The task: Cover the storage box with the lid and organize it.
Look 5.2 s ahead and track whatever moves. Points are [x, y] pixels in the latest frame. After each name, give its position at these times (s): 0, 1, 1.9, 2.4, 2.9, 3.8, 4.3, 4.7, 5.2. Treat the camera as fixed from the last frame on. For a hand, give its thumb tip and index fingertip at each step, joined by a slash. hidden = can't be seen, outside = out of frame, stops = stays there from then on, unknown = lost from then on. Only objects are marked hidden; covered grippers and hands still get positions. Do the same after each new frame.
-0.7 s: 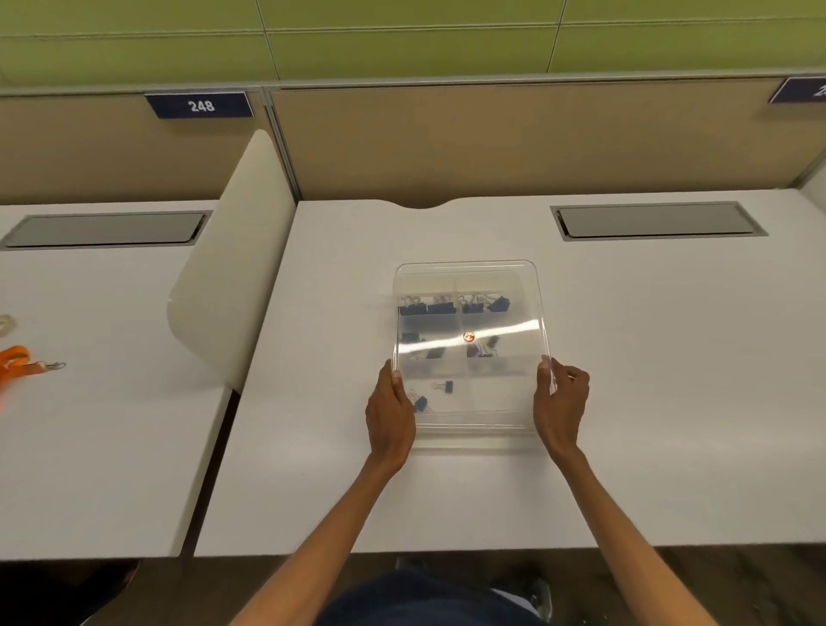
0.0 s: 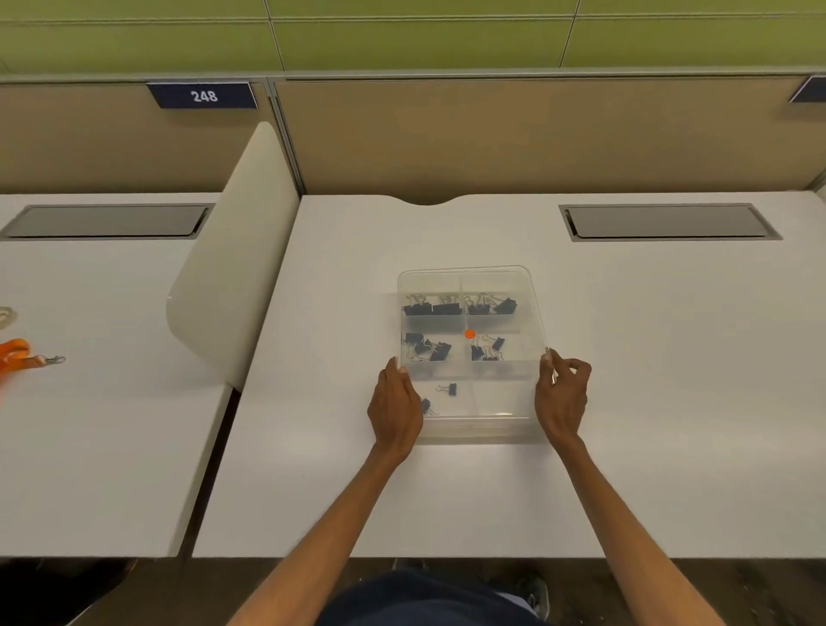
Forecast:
left hand: [411, 382]/[393, 362] [410, 397]/[397, 420] [403, 351]/[396, 363] [397, 346]/[398, 364] [409, 325]/[399, 332] [410, 271]/[404, 270] [428, 264]/[405, 280] [428, 265]/[408, 283] [409, 264]/[409, 287]
right hand: [551, 357]/[558, 362] [541, 400]/[560, 424] [547, 355]/[552, 387] [540, 354]/[547, 381] [538, 324]/[531, 349] [514, 269]/[525, 289] [518, 267]/[528, 297] [515, 268]/[525, 299] [526, 265]/[521, 294]

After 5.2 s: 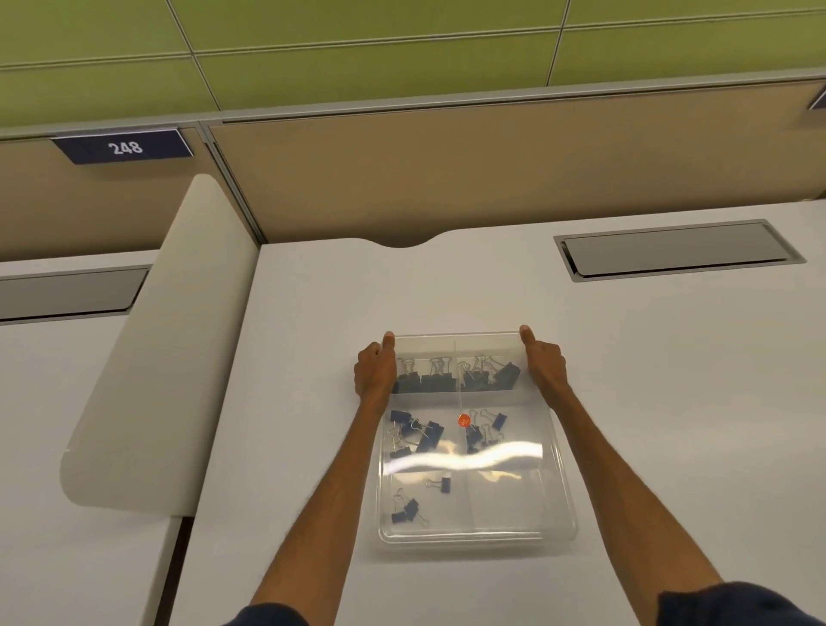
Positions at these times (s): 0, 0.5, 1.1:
left hand: [387, 336]/[389, 364] [419, 348]/[388, 339] [441, 364]/[416, 336]
right hand: [525, 326]/[521, 361] [513, 333]/[522, 329] [476, 340]/[495, 319]

